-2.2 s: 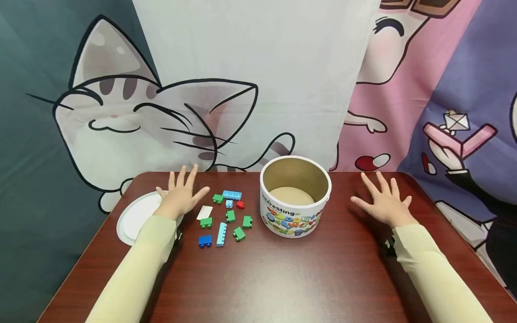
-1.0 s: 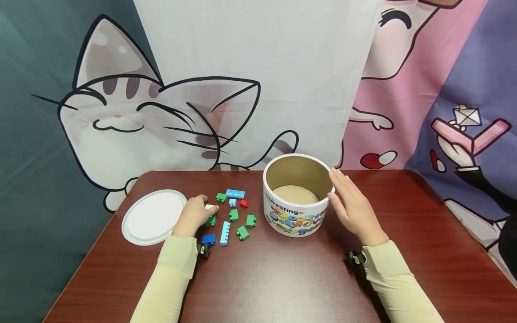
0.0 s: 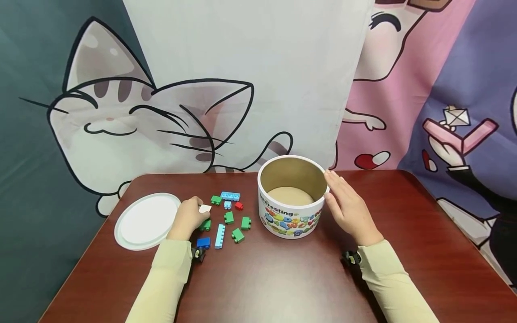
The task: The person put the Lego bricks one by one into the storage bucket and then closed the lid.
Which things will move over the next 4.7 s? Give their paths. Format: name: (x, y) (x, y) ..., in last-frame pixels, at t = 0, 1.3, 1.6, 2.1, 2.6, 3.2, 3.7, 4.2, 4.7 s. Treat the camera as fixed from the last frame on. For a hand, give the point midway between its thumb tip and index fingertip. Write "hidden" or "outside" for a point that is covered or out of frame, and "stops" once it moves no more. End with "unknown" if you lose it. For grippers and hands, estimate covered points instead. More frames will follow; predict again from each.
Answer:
white Lego brick: (205, 209) (233, 193) (241, 193) (256, 173) (280, 167) (298, 203) stops
left hand: (203, 210) (233, 190) (240, 188) (255, 169) (280, 164) (282, 164) (244, 165) (218, 183) (210, 194)

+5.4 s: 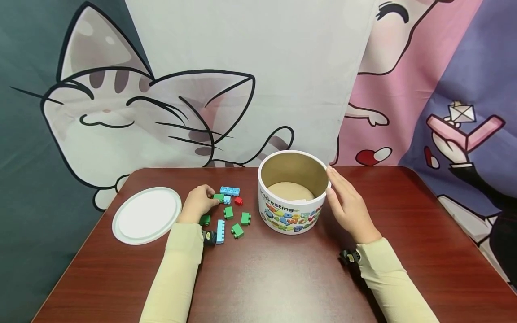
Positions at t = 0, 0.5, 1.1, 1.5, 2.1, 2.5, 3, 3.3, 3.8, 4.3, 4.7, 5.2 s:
green Lego brick: (218, 197) (219, 198) (218, 196) (224, 187) (235, 175) (243, 172) (261, 171) (271, 165) (284, 166) (300, 189) stops
left hand: (214, 198) (212, 202) (212, 200) (217, 190) (229, 178) (236, 175) (255, 175) (265, 167) (281, 166) (280, 161) (254, 162) (230, 170)

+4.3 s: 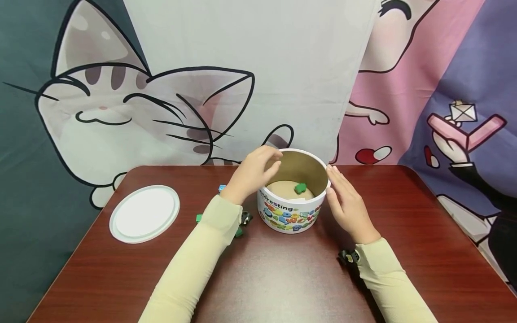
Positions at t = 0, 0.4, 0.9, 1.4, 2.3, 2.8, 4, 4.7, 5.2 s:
long light blue Lego brick: (223, 188) (223, 188) (223, 188) (223, 188) (229, 192) (229, 190) (237, 165) (254, 161) (272, 167)
left hand: (279, 160) (253, 161) (228, 169) (224, 180) (222, 192) (221, 189) (229, 168) (245, 164) (264, 170)

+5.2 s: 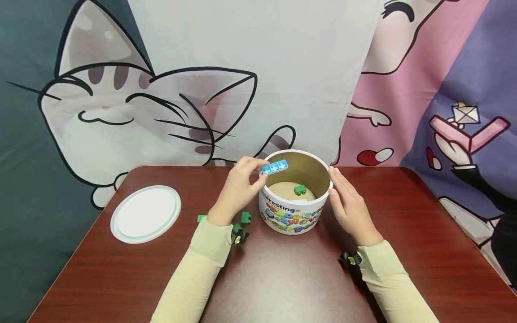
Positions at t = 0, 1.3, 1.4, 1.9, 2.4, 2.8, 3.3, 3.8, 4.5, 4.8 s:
long light blue Lego brick: (275, 168) (281, 191) stops
small light blue Lego brick: (228, 200) (228, 200) (228, 200) (228, 200) (228, 200) (228, 200) (228, 197) (230, 191) (240, 176) (245, 173)
left hand: (266, 170) (256, 161) (251, 165) (232, 187) (227, 198) (225, 201) (226, 199) (227, 192) (238, 178) (242, 174)

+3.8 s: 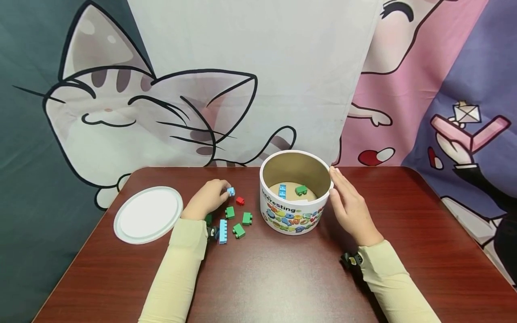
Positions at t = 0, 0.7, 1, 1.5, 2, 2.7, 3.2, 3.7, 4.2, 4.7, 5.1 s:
small light blue Lego brick: (231, 191) (241, 176) (245, 174) (253, 171) (263, 167) (288, 167) (290, 196) stops
left hand: (229, 193) (239, 179) (243, 175) (251, 173) (262, 168) (288, 169) (288, 160) (259, 156) (242, 182) (239, 196) (239, 202)

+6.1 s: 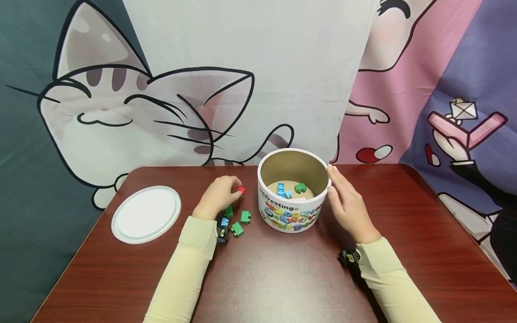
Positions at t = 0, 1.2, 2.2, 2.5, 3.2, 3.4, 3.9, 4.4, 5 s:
small red Lego brick: (241, 190) (255, 170) (290, 166) (289, 189) stops
left hand: (240, 190) (254, 170) (291, 165) (291, 162) (265, 164) (254, 171) (229, 195) (211, 216) (206, 221)

